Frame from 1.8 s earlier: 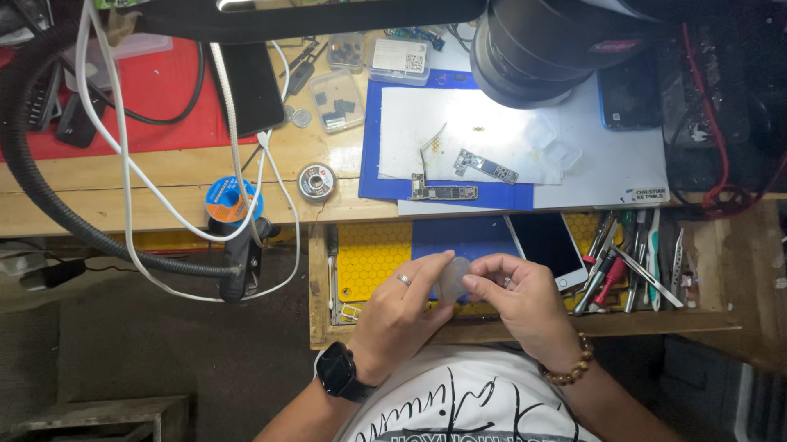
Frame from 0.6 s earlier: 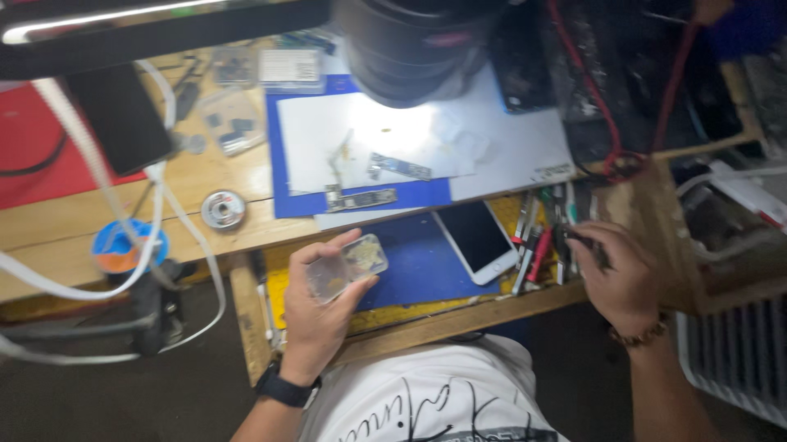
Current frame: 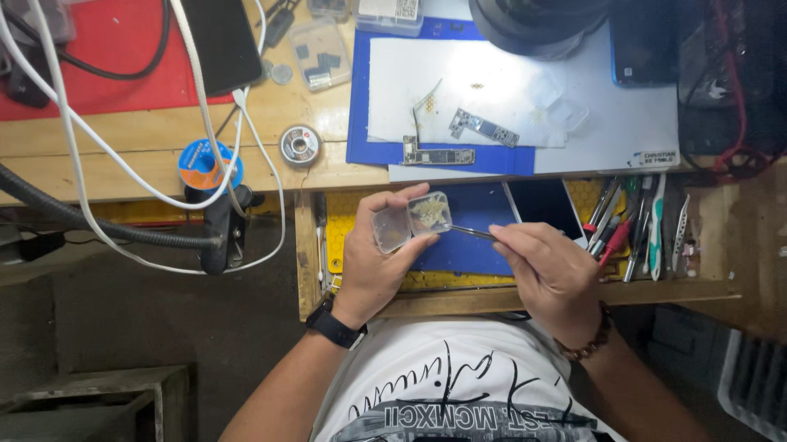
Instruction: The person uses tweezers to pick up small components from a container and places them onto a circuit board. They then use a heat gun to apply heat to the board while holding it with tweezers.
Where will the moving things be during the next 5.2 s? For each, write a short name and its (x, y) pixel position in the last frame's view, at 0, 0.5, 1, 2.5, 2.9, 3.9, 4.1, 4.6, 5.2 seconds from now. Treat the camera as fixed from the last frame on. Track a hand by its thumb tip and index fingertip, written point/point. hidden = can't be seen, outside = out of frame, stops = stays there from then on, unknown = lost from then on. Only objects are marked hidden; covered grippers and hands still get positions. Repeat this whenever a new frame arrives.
curved metal tweezers: (487, 236) (486, 233) (491, 230) (484, 187) (458, 156) (455, 156) (454, 156) (453, 164) (455, 170)
left hand: (433, 236)/(405, 203) (437, 238)/(411, 202) (438, 241)/(413, 207) (438, 248)/(413, 206) (422, 235)/(390, 197) (415, 229)/(387, 192) stops
right hand: (496, 242)/(498, 228) (487, 241)/(491, 224) (495, 245)/(494, 224) (493, 198)/(491, 180) (467, 168)/(464, 150) (467, 169)/(462, 152) (466, 169)/(462, 149) (465, 180)/(462, 159) (467, 184)/(466, 166)

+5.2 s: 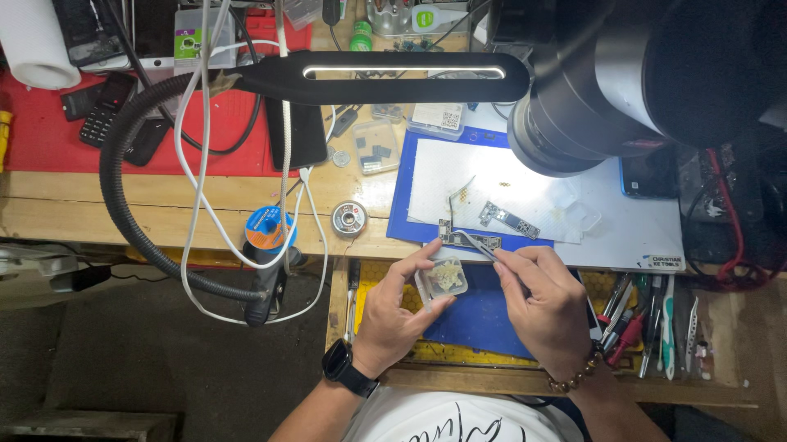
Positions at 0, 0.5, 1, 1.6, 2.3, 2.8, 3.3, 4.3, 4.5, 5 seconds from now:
curved metal tweezers: (494, 257) (502, 255) (496, 289) (493, 291) (518, 267) (503, 259) (502, 258) (519, 261) (522, 261) (528, 263)
right hand: (499, 266)/(499, 250) (506, 266)/(507, 249) (502, 303)/(504, 286) (500, 310)/(499, 288) (524, 274)/(526, 260) (506, 267)/(506, 254) (506, 267)/(506, 251) (522, 269)/(524, 255) (526, 268)/(528, 255) (529, 270)/(531, 257)

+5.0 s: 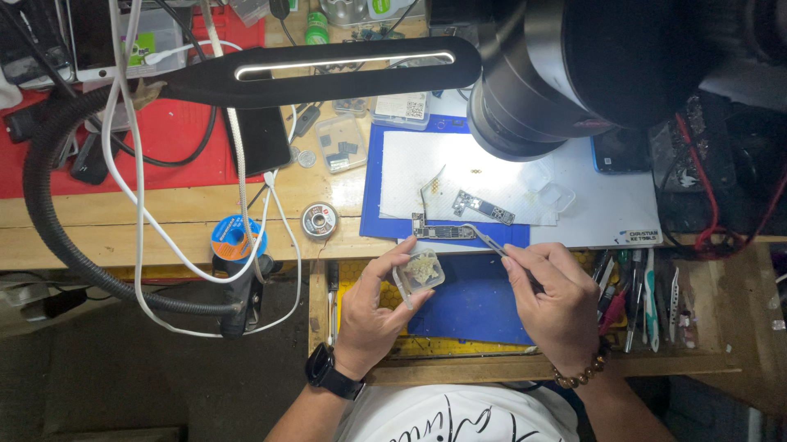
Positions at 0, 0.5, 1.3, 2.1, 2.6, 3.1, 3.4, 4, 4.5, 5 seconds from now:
curved metal tweezers: (504, 253) (488, 274) (471, 284) (468, 252) (458, 251) (459, 256) (461, 259) (467, 262) (475, 263) (483, 264)
right hand: (506, 260)/(507, 246) (496, 282)/(501, 270) (478, 297)/(480, 280) (473, 261)/(473, 247) (463, 259)/(463, 244) (464, 264)/(462, 249) (466, 267)/(464, 252) (471, 270)/(470, 256) (480, 271)/(479, 257) (488, 272)/(487, 259)

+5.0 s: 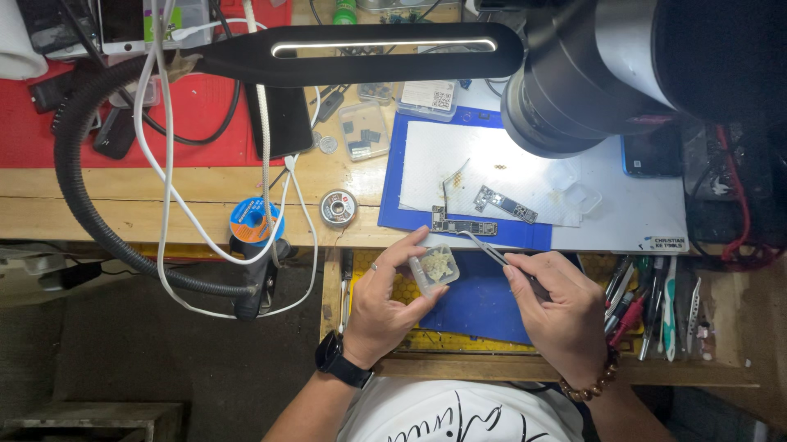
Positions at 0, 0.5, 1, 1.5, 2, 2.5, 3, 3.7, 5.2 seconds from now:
curved metal tweezers: (504, 260) (523, 264) (507, 265) (511, 266) (518, 267) (528, 269) (531, 268) (488, 285) (534, 258)
right hand: (509, 269)/(509, 256) (523, 268)/(532, 259) (516, 284)/(509, 268) (521, 286)/(514, 268) (527, 285)/(524, 269) (538, 285)/(536, 272) (540, 285)/(538, 270) (493, 300)/(497, 282) (537, 262)/(536, 249)

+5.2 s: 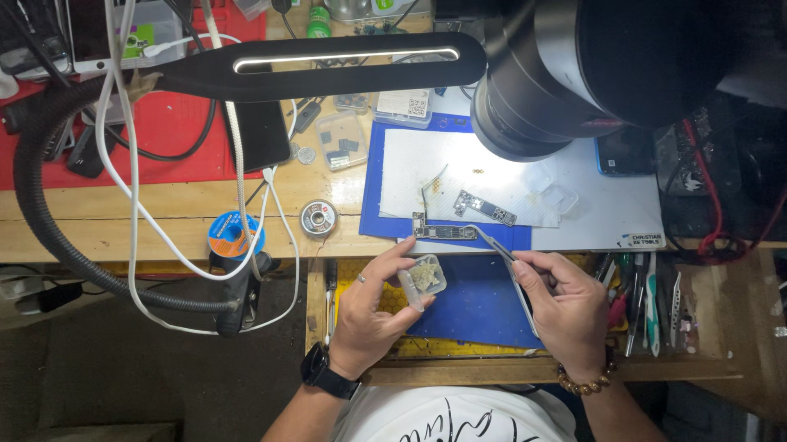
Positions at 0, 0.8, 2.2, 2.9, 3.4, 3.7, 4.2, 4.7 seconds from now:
curved metal tweezers: (513, 260) (511, 262) (516, 257) (520, 258) (511, 264) (510, 269) (509, 273) (504, 278)
right hand: (516, 265)/(515, 252) (514, 270)/(513, 258) (521, 264)/(521, 254) (524, 265)/(527, 254) (514, 277)/(521, 267) (513, 281)/(518, 271) (511, 286)/(519, 277) (506, 289)/(513, 279)

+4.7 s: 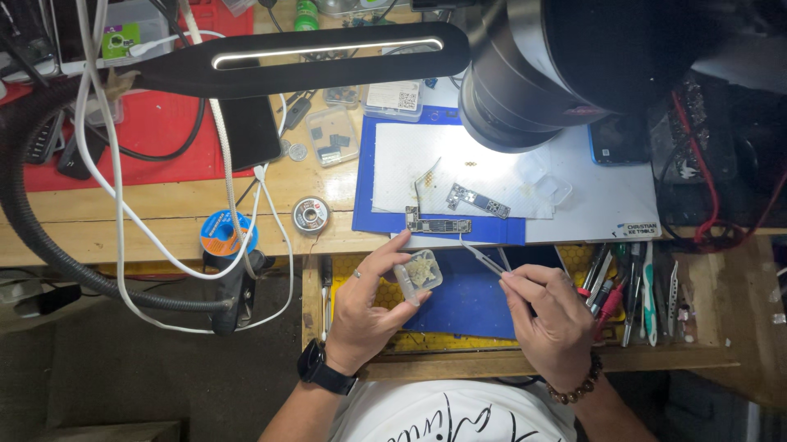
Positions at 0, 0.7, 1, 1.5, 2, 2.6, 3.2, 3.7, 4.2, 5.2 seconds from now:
curved metal tweezers: (500, 273) (507, 271) (500, 269) (481, 258) (493, 266) (472, 295) (479, 297) (486, 261) (484, 261) (511, 257)
right hand: (503, 283)/(509, 274) (510, 284)/(513, 277) (503, 280)/(512, 274) (485, 269)/(489, 263) (500, 276)/(509, 268) (478, 308)/(482, 290) (488, 310)/(493, 295) (493, 270)/(493, 259) (490, 268)/(490, 256) (516, 265)/(521, 253)

